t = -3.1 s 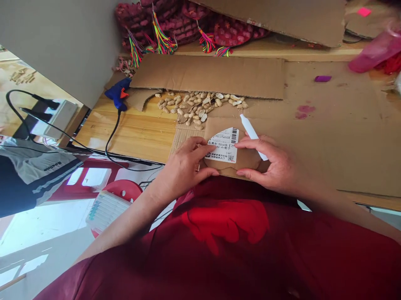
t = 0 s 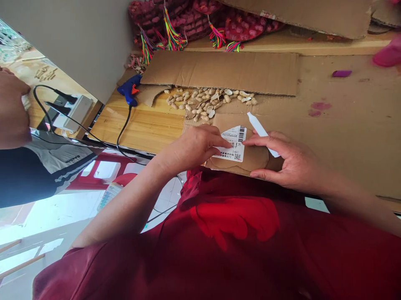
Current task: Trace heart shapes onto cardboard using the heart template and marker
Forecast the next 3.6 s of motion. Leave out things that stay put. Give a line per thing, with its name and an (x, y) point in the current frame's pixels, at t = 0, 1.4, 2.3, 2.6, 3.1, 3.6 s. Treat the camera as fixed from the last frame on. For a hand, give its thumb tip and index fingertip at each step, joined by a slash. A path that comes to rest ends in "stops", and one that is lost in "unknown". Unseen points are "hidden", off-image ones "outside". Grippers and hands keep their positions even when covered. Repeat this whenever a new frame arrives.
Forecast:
white marker: (263, 133) (268, 134) (274, 130) stops
left hand: (219, 147)/(231, 147) (234, 168)/(237, 153) (232, 167)/(236, 152) (232, 167)/(237, 153) (230, 158)/(236, 153) (226, 152)/(237, 153)
right hand: (251, 170)/(243, 144) (259, 166)/(250, 142) (264, 159)/(254, 138) (263, 162)/(252, 139) (260, 162)/(250, 140) (258, 161)/(251, 140)

